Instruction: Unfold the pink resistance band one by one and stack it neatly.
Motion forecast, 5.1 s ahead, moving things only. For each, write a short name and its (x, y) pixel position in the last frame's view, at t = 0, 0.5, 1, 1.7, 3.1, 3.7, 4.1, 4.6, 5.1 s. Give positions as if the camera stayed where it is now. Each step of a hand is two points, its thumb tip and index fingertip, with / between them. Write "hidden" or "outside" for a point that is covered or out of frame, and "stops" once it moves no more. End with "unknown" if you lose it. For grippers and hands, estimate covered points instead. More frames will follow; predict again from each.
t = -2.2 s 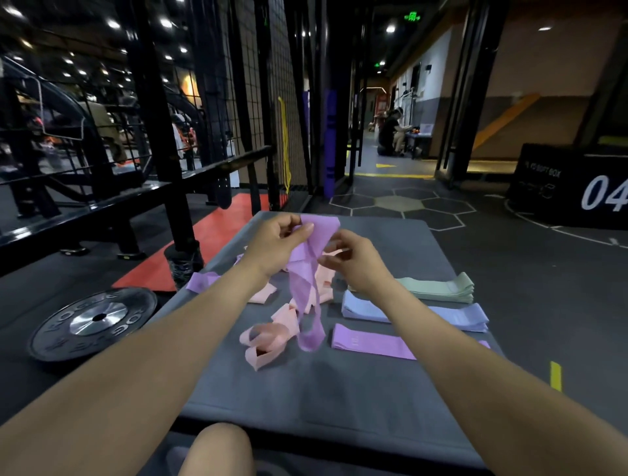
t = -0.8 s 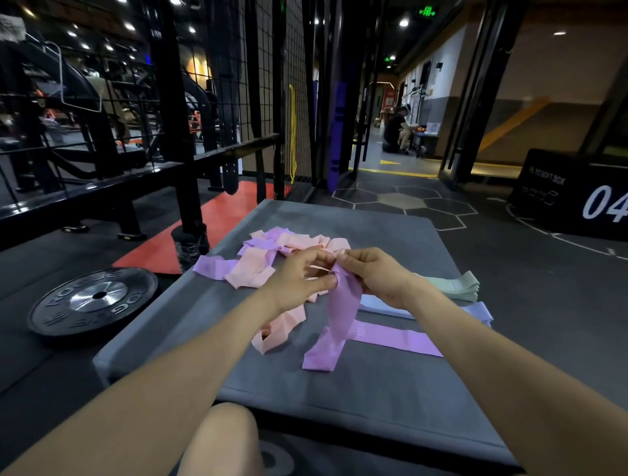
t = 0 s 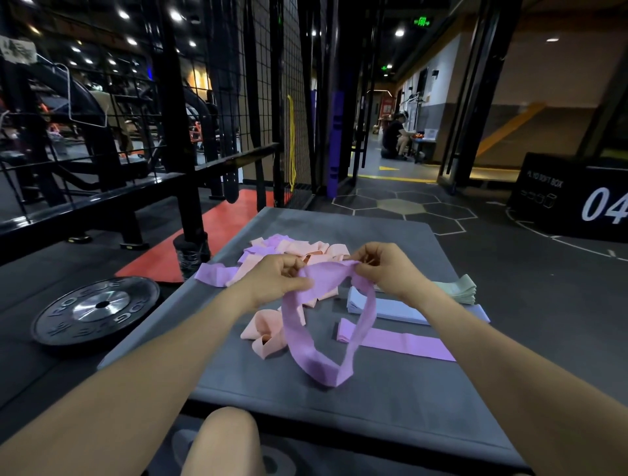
purple resistance band: (319, 314) (296, 353) (285, 364) (319, 360) (386, 381) (425, 326) (430, 312) (411, 300) (407, 330)
left hand: (312, 281)/(306, 280) (244, 302)/(262, 288) (228, 333)/(238, 323) (250, 316)/(259, 309) (338, 343)/(342, 345) (432, 256)/(436, 253) (440, 231)/(439, 228) (369, 230)/(374, 232) (333, 295)/(333, 287)
right hand: (358, 268)/(352, 268) (308, 324)/(303, 319) (328, 360)/(326, 353) (391, 360)/(385, 360) (465, 362)/(461, 364) (436, 251)/(439, 245) (447, 225)/(442, 234) (420, 334)/(431, 324) (479, 357)/(490, 364)

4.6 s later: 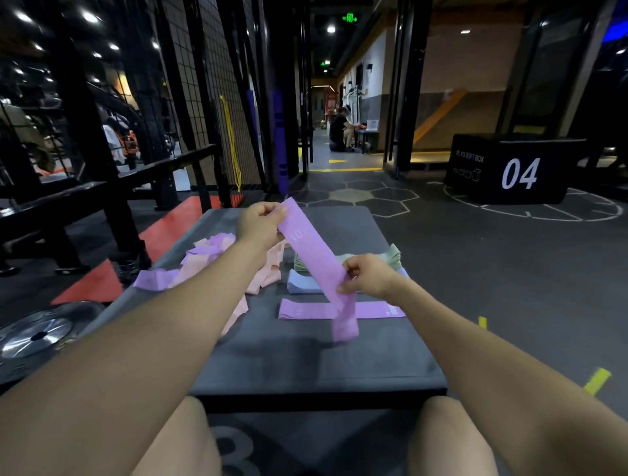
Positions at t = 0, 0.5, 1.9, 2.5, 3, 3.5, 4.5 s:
purple resistance band: (322, 265) (335, 292) (346, 301) (343, 299) (344, 297) (349, 309) (349, 309)
left hand: (283, 211)/(285, 211) (267, 277)/(267, 270) (281, 309)/(279, 306) (293, 318)/(289, 290) (288, 322)/(287, 297) (239, 276)/(239, 263) (188, 262)/(187, 252)
right hand: (339, 295)/(345, 285) (398, 309)/(404, 312) (414, 301)/(413, 297) (356, 304)/(356, 295) (322, 318)/(319, 300) (271, 276)/(270, 268) (223, 238)/(221, 242)

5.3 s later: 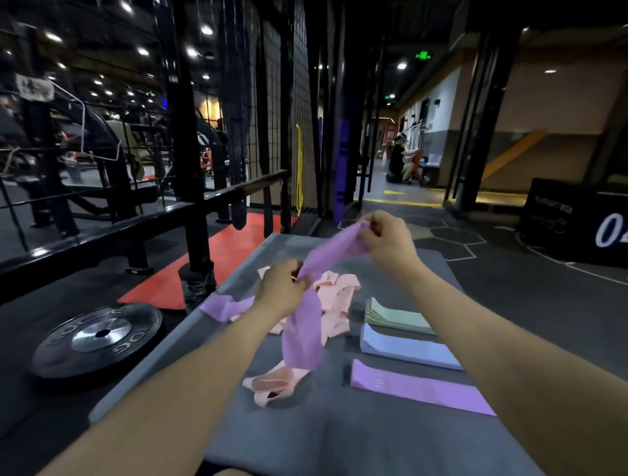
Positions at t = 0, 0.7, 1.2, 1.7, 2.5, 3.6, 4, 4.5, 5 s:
purple resistance band: (310, 290) (365, 389) (407, 392) (387, 380) (371, 363) (358, 341) (352, 338) (393, 386) (400, 425)
left hand: (308, 276)/(302, 284) (330, 390)/(332, 380) (414, 403)/(398, 390) (369, 371)/(373, 374) (354, 335)/(358, 337) (349, 295)/(350, 287) (312, 307)/(307, 292) (319, 360)/(322, 344) (317, 408)/(324, 397)
right hand: (362, 226)/(355, 226) (437, 355)/(431, 354) (423, 353)/(434, 364) (436, 340)/(437, 344) (416, 337)/(419, 340) (366, 366)/(369, 353) (389, 381)/(400, 382) (480, 427)/(500, 428) (498, 455)/(493, 446)

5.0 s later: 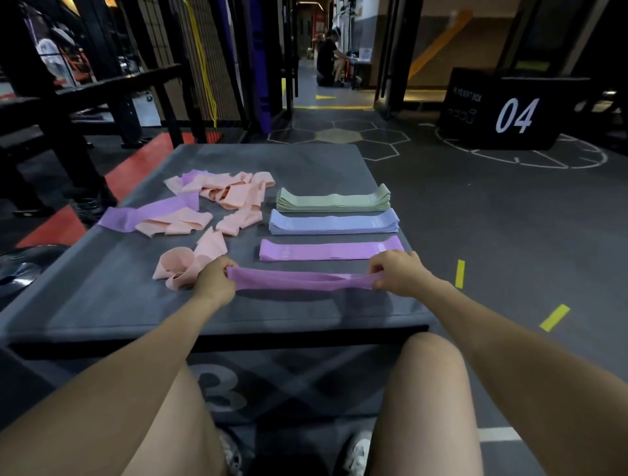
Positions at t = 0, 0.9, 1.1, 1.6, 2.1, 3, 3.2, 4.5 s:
purple resistance band: (304, 281) (324, 259) (331, 248) (331, 252) (330, 253) (337, 251) (336, 250) hidden
purple resistance band: (147, 212) (147, 212) (147, 212) (147, 212) (147, 212) (147, 212) (147, 212) (162, 214)
left hand: (227, 280)/(234, 272) (244, 264)/(245, 257) (256, 245)/(256, 242) (261, 249)/(261, 248) (264, 252)/(260, 253) (260, 253)/(259, 250) (257, 247)/(255, 244) (141, 215)/(148, 209)
right hand: (372, 280)/(369, 275) (400, 255)/(399, 253) (407, 241)/(408, 244) (402, 243)/(404, 247) (401, 245)/(407, 241) (281, 260)/(278, 249) (279, 256)/(275, 245) (198, 195)/(190, 198)

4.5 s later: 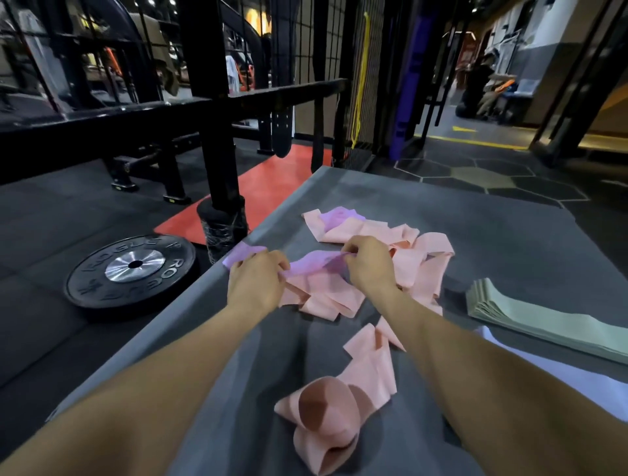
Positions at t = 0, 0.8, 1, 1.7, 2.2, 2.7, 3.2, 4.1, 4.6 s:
purple resistance band: (294, 263) (473, 369) outside outside outside outside outside outside outside
left hand: (276, 271)/(285, 263) (450, 255)/(410, 213) (556, 275)/(517, 246) (570, 354)/(607, 387) (521, 362)/(553, 413) outside outside outside outside
right hand: (354, 258)/(341, 259) (496, 232)/(501, 230) (613, 258)/(626, 261) outside outside outside outside outside unknown

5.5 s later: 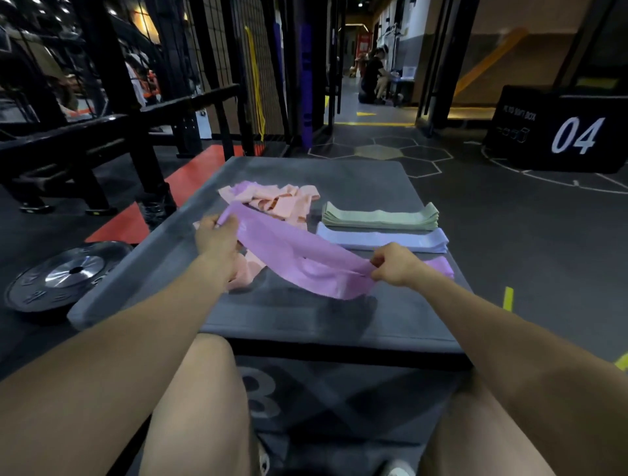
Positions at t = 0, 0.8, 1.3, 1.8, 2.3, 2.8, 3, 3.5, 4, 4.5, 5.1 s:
purple resistance band: (299, 257) (337, 302) (335, 311) (337, 308) (355, 303) (357, 292) (364, 268) (374, 266) stops
left hand: (234, 220)/(233, 218) (263, 280)/(266, 273) (268, 277)/(268, 270) (272, 278)/(272, 272) (284, 281)/(283, 285) (279, 269)/(280, 270) (287, 250)/(288, 250) (305, 254)/(302, 252) (308, 258)/(305, 255) (310, 250)/(305, 251) (304, 259)/(305, 254)
right hand: (374, 277)/(375, 278) (410, 297)/(419, 302) (383, 312)/(384, 303) (401, 307)/(401, 309) (436, 301)/(439, 302) (441, 285)/(439, 288) (444, 265)/(442, 264) (446, 259)/(447, 260) (454, 266)/(447, 263) (369, 265)/(375, 250) (356, 275)/(356, 255)

